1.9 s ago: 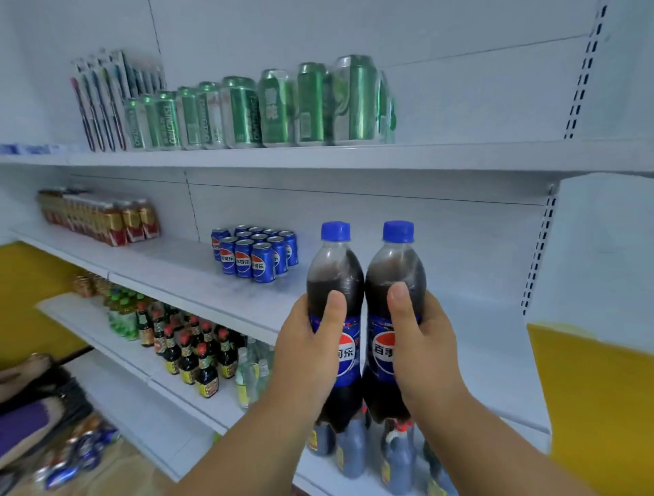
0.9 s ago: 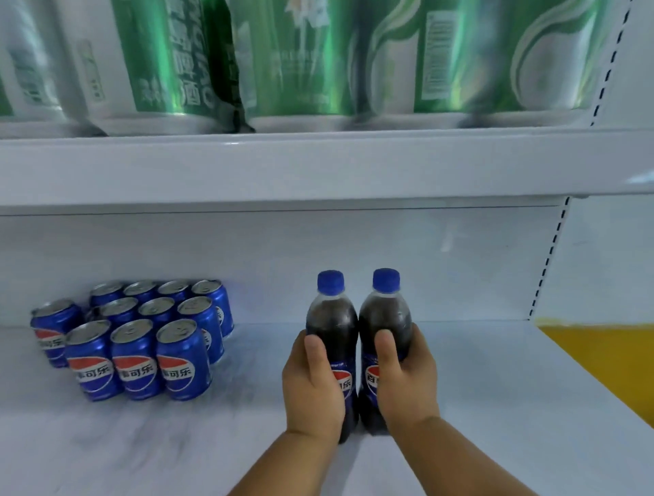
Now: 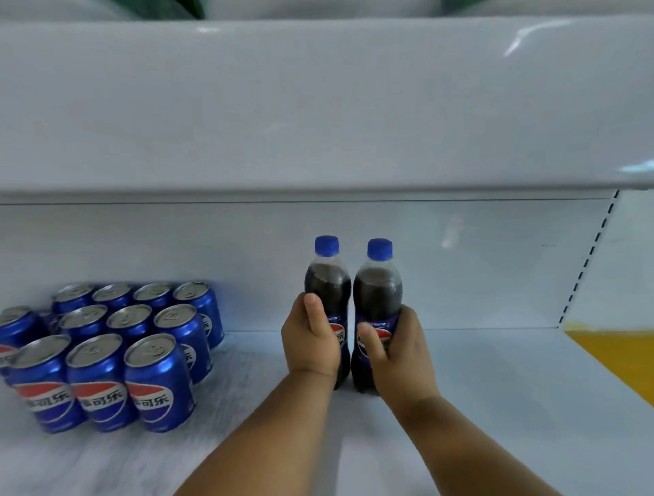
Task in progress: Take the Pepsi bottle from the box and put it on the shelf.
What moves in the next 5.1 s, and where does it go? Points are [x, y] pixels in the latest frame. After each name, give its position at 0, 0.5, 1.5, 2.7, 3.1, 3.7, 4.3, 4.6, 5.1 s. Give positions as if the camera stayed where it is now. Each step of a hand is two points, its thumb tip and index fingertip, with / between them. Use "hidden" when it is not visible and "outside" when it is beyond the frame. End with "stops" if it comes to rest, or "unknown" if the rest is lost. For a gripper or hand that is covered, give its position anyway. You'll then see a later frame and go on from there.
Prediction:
Pepsi bottle with blue cap: [328, 312] [324, 313] [314, 289] [416, 388] hidden hidden hidden hidden hidden
Pepsi bottle with blue cap: [376, 315] [369, 310] [352, 287] [469, 381] hidden hidden hidden hidden hidden
left hand: [310, 296]/[329, 307] [341, 343]/[318, 306] [326, 314]/[303, 294] outside unknown
right hand: [360, 325]/[379, 316] [354, 323]/[371, 303] [342, 305]/[361, 290] outside unknown

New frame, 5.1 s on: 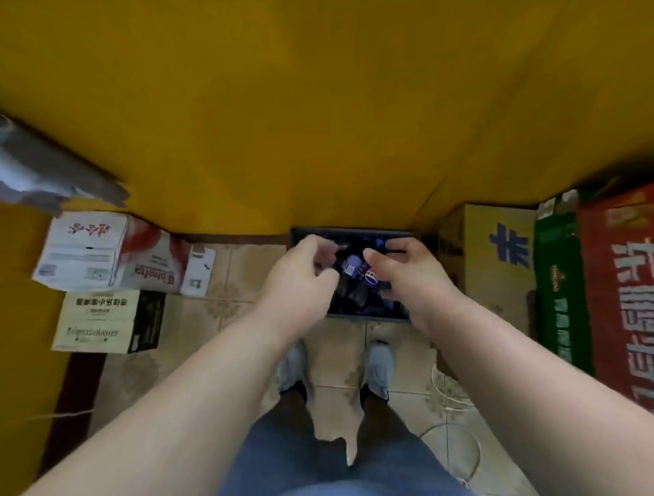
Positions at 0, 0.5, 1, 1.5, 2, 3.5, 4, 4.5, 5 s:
Pepsi bottle with blue cap: [354, 267] [354, 267] [353, 263] [308, 206] hidden hidden hidden hidden hidden
Pepsi bottle with blue cap: [372, 276] [372, 276] [373, 276] [358, 221] outside hidden hidden hidden hidden
left hand: [327, 264]/[337, 247] [342, 275]/[336, 269] [353, 264]/[341, 267] [291, 216]/[315, 218] outside unknown
right hand: [361, 249]/[384, 242] [360, 283]/[368, 287] [361, 273]/[373, 280] [345, 227]/[346, 223] outside unknown

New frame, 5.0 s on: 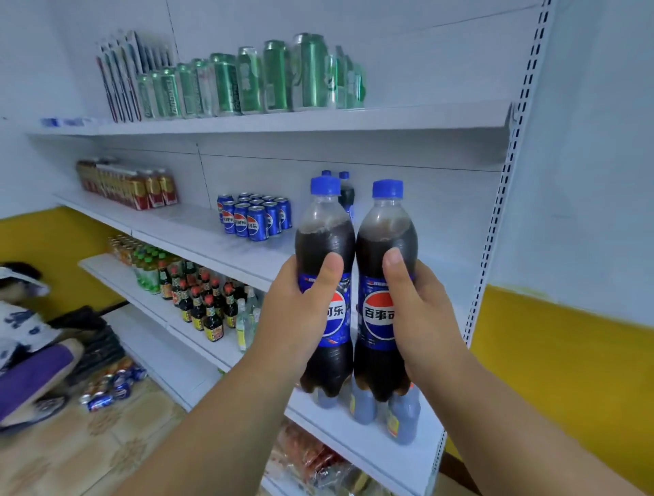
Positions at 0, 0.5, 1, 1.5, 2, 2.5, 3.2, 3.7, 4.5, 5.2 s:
Pepsi bottle with blue cap: [326, 286] [310, 229] [318, 222] [330, 226] [350, 214] [357, 210] [360, 210] [346, 200] hidden hidden
Pepsi bottle with blue cap: [385, 289] [338, 231] [329, 221] [345, 225] [363, 214] [370, 210] [374, 209] [363, 201] hidden hidden
left hand: [342, 259]/[336, 256] [319, 211]/[324, 217] [336, 217]/[333, 216] [337, 246]/[331, 234] [354, 235]/[343, 226] [358, 229]/[350, 222] [354, 229]/[352, 226] [370, 222]/[367, 219] unknown
right hand: [387, 249]/[368, 260] [344, 217]/[347, 229] [343, 222]/[353, 229] [345, 251]/[368, 243] [363, 237]/[380, 233] [369, 232]/[386, 228] [373, 231]/[391, 226] [379, 232]/[412, 223] unknown

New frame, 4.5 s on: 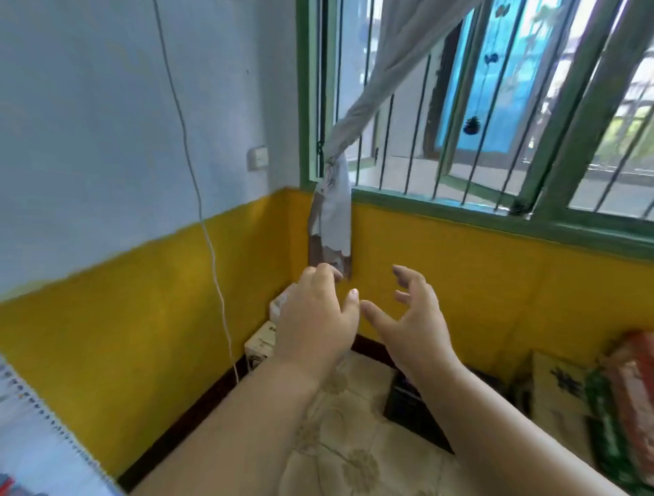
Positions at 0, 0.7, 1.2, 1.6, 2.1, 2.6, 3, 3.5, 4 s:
Pepsi bottle with blue cap: hidden hidden hidden hidden hidden [476, 409] [471, 379] [430, 357] [413, 369]
left hand: [357, 281]/[343, 269] [471, 287]/[458, 282] [474, 271]/[464, 267] [468, 285]/[461, 281] [464, 347]/[456, 341] [463, 385]/[458, 379] [456, 379]/[454, 370] [435, 365]/[432, 358] [421, 365]/[415, 369]
right hand: [357, 296]/[393, 260] [470, 285]/[501, 270] [475, 271]/[502, 266] [469, 283]/[483, 283] [465, 353]/[473, 363] [483, 406]/[499, 420] [469, 377]/[472, 378] [456, 349]/[450, 355] [426, 388]/[437, 385]

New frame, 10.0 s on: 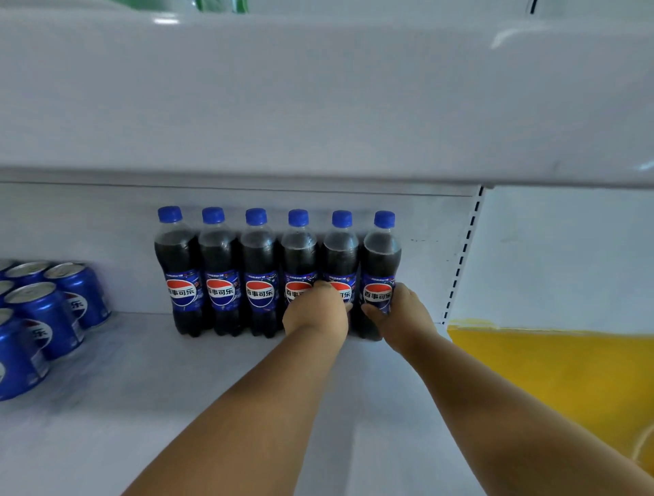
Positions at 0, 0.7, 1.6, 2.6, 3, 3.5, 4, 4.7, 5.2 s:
Pepsi bottle with blue cap: [340, 274] [432, 329] hidden hidden hidden hidden hidden hidden hidden
Pepsi bottle with blue cap: [378, 276] [476, 327] hidden hidden hidden hidden hidden hidden hidden
left hand: [345, 305]/[320, 297] outside unknown
right hand: [365, 307]/[383, 292] outside unknown

